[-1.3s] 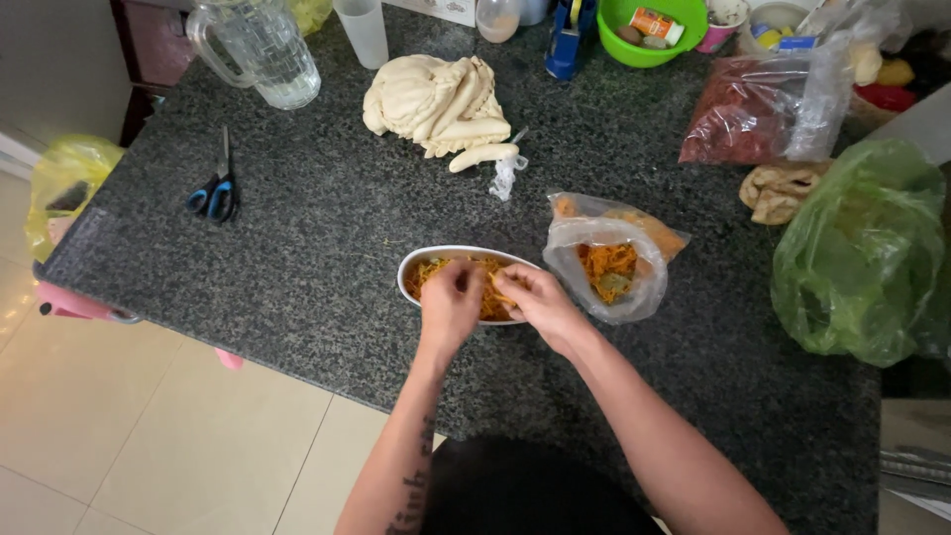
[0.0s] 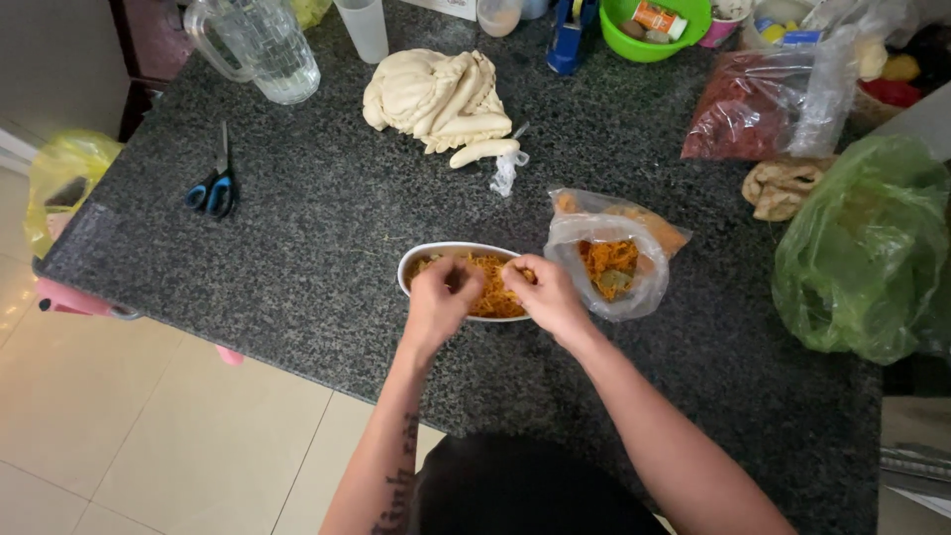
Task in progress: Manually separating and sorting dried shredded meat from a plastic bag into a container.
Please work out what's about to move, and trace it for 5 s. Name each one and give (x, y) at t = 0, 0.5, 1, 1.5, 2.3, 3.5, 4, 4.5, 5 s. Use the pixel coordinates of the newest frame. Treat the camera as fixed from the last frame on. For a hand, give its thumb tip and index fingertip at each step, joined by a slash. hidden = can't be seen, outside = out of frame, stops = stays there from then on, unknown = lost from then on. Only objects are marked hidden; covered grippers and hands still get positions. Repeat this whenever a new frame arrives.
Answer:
clump of orange dried shredded meat: (523, 276) (516, 277) (522, 277) (512, 288) (527, 296) (517, 266) (510, 272) (518, 277) (507, 278)
left hand: (479, 282)/(473, 282) (485, 277)/(484, 281) (481, 285)/(474, 274) (487, 283)/(488, 277) (458, 265)/(460, 267) (474, 265)/(477, 272) (490, 281)/(493, 287) (470, 261)/(474, 272) (485, 277)/(483, 277)

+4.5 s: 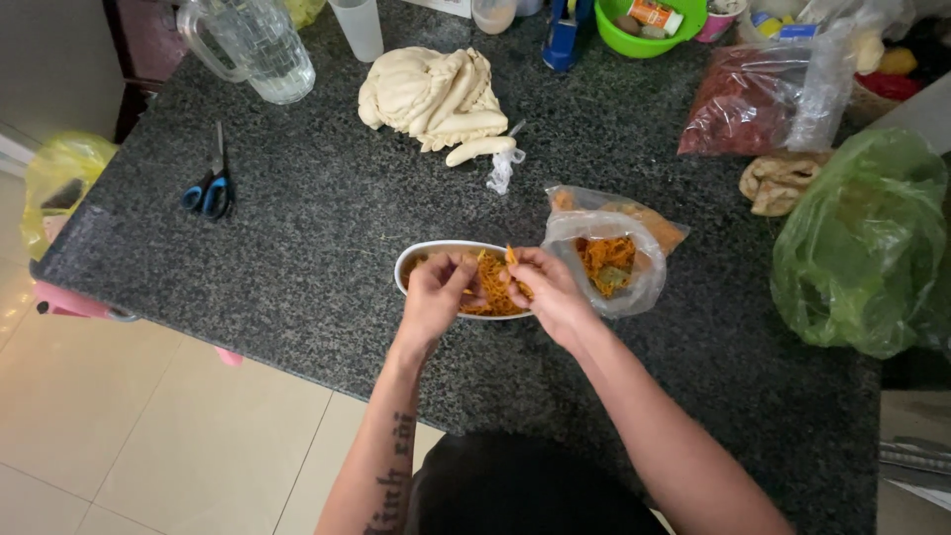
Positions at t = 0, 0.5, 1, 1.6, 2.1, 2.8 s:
left hand: (469, 260)/(473, 271) (484, 275)/(482, 276) (483, 269)/(482, 273) (489, 280)/(484, 270) stops
right hand: (508, 263)/(508, 257) (495, 264)/(496, 264) (494, 265)/(489, 272) (495, 263)/(494, 267) (490, 278)/(498, 269) (491, 279)/(495, 266)

